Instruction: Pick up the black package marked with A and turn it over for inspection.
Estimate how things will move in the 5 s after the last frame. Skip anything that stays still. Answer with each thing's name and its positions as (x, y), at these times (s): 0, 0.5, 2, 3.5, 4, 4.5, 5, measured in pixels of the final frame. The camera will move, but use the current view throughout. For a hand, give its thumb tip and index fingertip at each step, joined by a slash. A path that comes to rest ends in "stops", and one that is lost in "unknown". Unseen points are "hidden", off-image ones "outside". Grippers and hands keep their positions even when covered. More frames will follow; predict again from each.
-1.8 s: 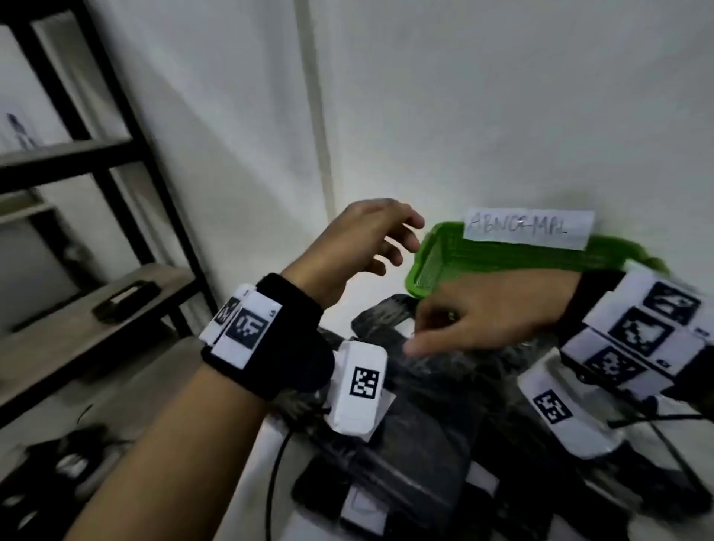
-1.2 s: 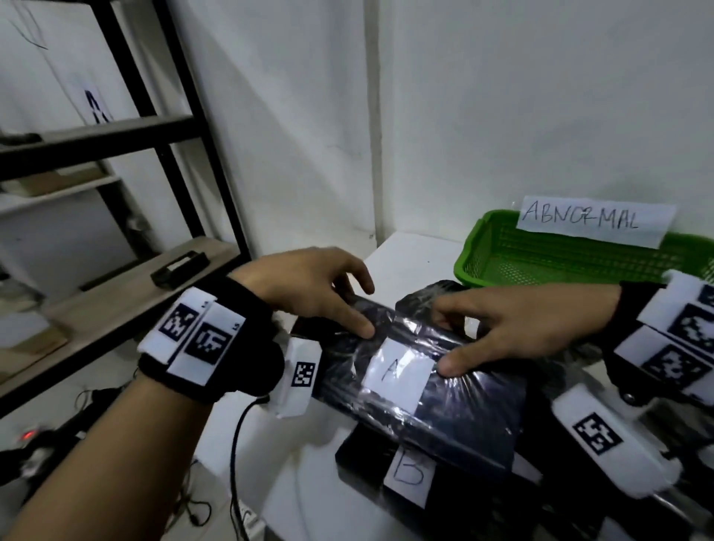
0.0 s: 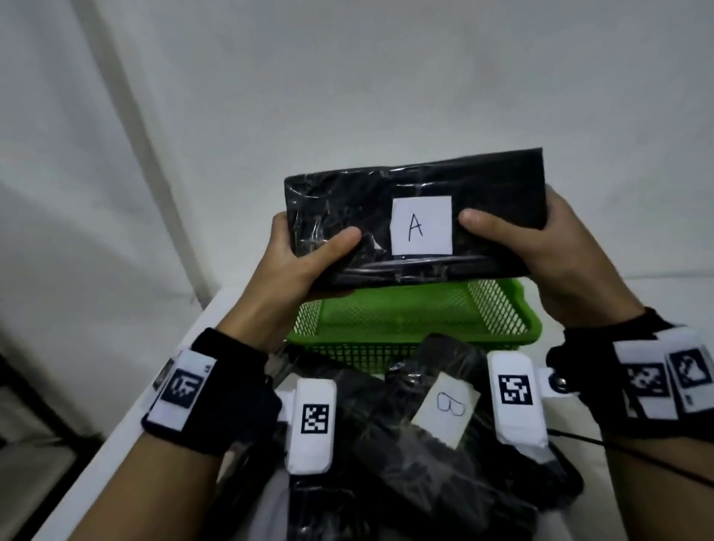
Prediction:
long black wrapped package labeled A: (415, 220) (393, 242) (445, 225) (457, 219) (468, 219) (464, 202) (483, 234)
left hand: (356, 234)/(327, 213) (335, 251)/(307, 231) (374, 218)/(370, 206) (399, 225)/(374, 184) (408, 217)/(367, 190) (382, 210)/(367, 199) (330, 170)/(411, 194)
right hand: (463, 218)/(477, 186) (437, 241)/(448, 210) (499, 213)/(528, 186) (501, 233)/(539, 168) (512, 214)/(544, 192) (530, 211)/(575, 153) (576, 217)/(568, 159)

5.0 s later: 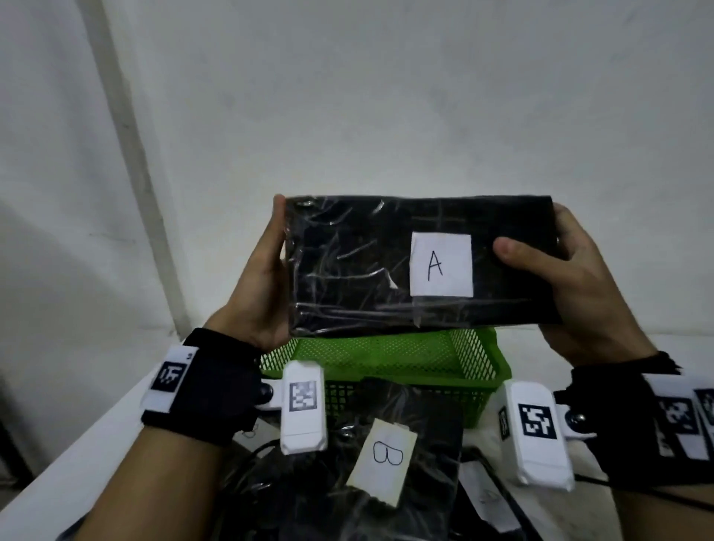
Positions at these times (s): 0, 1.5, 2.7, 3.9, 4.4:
long black wrapped package labeled A: (422, 265) (464, 233) (414, 265) (412, 235) (501, 249)
left hand: (281, 202)/(361, 228) (422, 304)/(420, 241) (388, 213)/(419, 236) (384, 222)/(395, 207) (396, 230)/(398, 236)
right hand: (507, 251)/(509, 201) (443, 263)/(459, 223) (411, 307)/(428, 211) (423, 314)/(489, 204) (523, 299)/(550, 225)

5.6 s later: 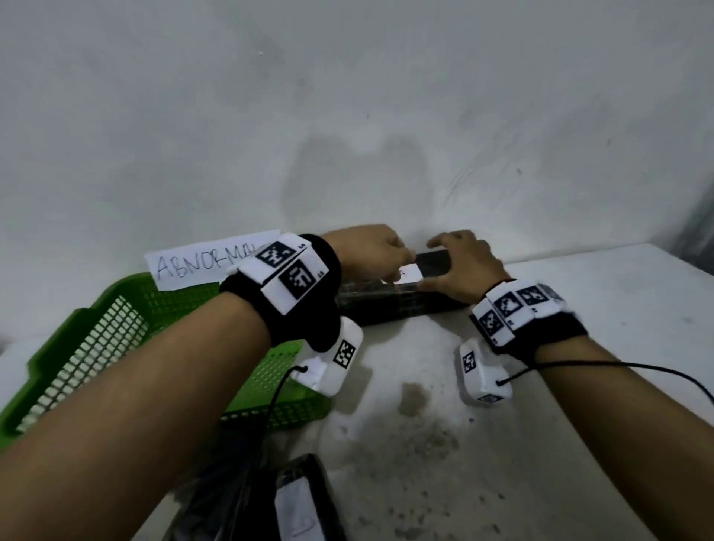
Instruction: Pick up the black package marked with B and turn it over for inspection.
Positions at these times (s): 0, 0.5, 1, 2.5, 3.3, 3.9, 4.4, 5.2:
long black wrapped package labeled A: (396, 292) outside stops
black wrapped package with yellow-edged B label: (223, 482) (223, 482) (212, 449) (174, 226) (202, 221) (190, 187) (223, 202) (221, 228)
left hand: (414, 249)/(402, 275) (157, 320)/(171, 344) (57, 531)/(73, 461) (6, 270)/(44, 222) (90, 324)/(94, 236) (4, 276)/(37, 230) (38, 286)/(69, 222) (92, 301)/(71, 270)
right hand: (418, 286)/(430, 246) (163, 391)/(206, 367) (77, 498)/(122, 385) (46, 292)/(121, 237) (162, 247)/(159, 249) (156, 242)/(193, 208) (39, 296)/(182, 218) (169, 267)/(162, 258)

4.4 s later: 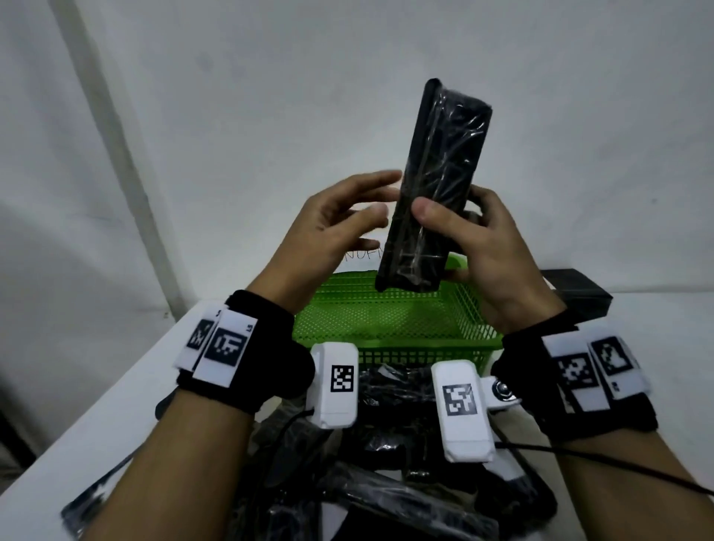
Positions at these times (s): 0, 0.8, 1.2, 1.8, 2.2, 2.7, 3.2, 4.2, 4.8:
black wrapped package with yellow-edged B label: (435, 187) (422, 210) (436, 207) (424, 221) (417, 207) (412, 206) (419, 208) (464, 223) (595, 342)
left hand: (384, 203)/(399, 170) (395, 223)/(373, 207) (395, 192)/(402, 173) (406, 215)/(397, 195) (396, 219)/(364, 180) (394, 216)/(373, 169) (413, 210)/(385, 185) (423, 228)/(403, 199) (555, 327)/(533, 300)
right hand: (408, 200)/(441, 182) (442, 209)/(432, 205) (432, 231)/(445, 186) (444, 210)/(446, 184) (435, 218)/(463, 157) (422, 240)/(452, 173) (434, 191)/(442, 197) (479, 218)/(493, 180) (580, 333)/(579, 303)

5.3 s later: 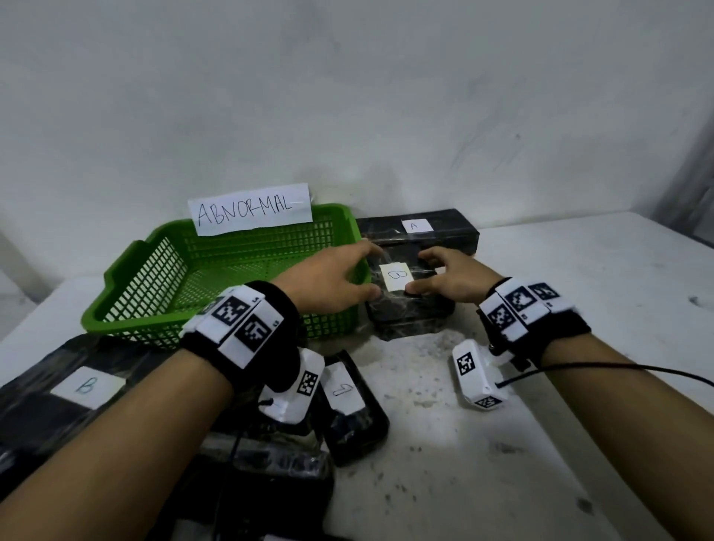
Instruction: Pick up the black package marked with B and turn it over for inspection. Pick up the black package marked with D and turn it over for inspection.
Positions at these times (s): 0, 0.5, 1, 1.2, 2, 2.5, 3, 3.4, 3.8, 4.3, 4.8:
black wrapped package with yellow-edged B label: (406, 289) hidden hidden hidden (318, 311) stops
rounded black wrapped package with green B label: (85, 390) (85, 390) (206, 347) (183, 315) (324, 183) (329, 187) (328, 156) (334, 170) (338, 175) (318, 163) (322, 163)
left hand: (384, 288)/(389, 250) (134, 294)/(128, 273) outside outside (242, 210)/(234, 180) (231, 197)/(233, 171) (177, 152)/(209, 154) (213, 160)/(227, 153) (246, 187)/(255, 163) (229, 188)/(225, 158) (216, 170)/(227, 150)
right hand: (403, 291)/(417, 256) (135, 286)/(162, 275) (67, 407)/(97, 349) outside/(50, 314) (256, 193)/(269, 175) (257, 196)/(260, 178) (260, 167)/(295, 137) (202, 196)/(260, 117) (259, 194)/(263, 160) (267, 184)/(274, 168) (286, 175)/(314, 147)

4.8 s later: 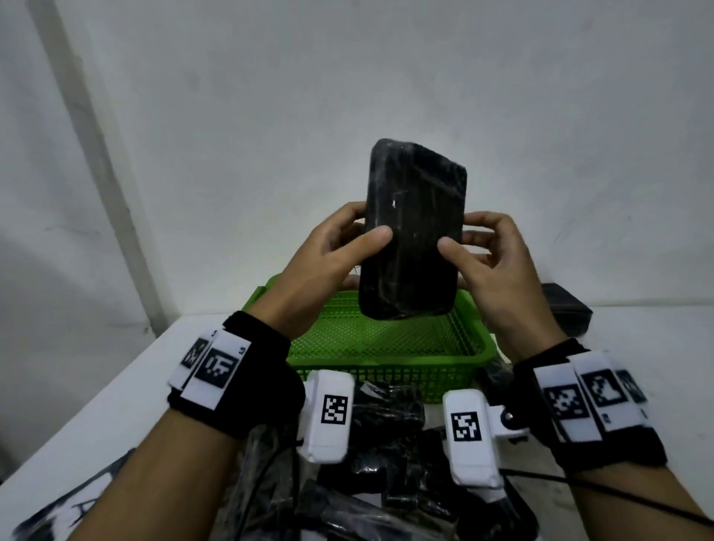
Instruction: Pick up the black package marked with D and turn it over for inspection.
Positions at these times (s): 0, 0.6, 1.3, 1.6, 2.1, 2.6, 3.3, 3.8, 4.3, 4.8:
rounded black wrapped package with green B label: (413, 230) (427, 228) (421, 244) (431, 235) (451, 231) (426, 219) (420, 242) (456, 244) (431, 242) (429, 257)
left hand: (390, 230)/(393, 214) (411, 238)/(390, 207) (396, 254)/(378, 233) (397, 244)/(384, 231) (404, 234)/(425, 221) (414, 233)/(400, 183) (395, 199)/(401, 226) (437, 264)/(429, 243) (407, 227)/(404, 197) (406, 272)/(403, 216)
right hand: (438, 238)/(461, 216) (430, 248)/(428, 217) (430, 256)/(432, 234) (451, 236)/(479, 214) (442, 242)/(430, 220) (404, 285)/(412, 214) (422, 277)/(417, 191) (458, 234)/(462, 199) (410, 297)/(434, 195) (447, 239)/(437, 193)

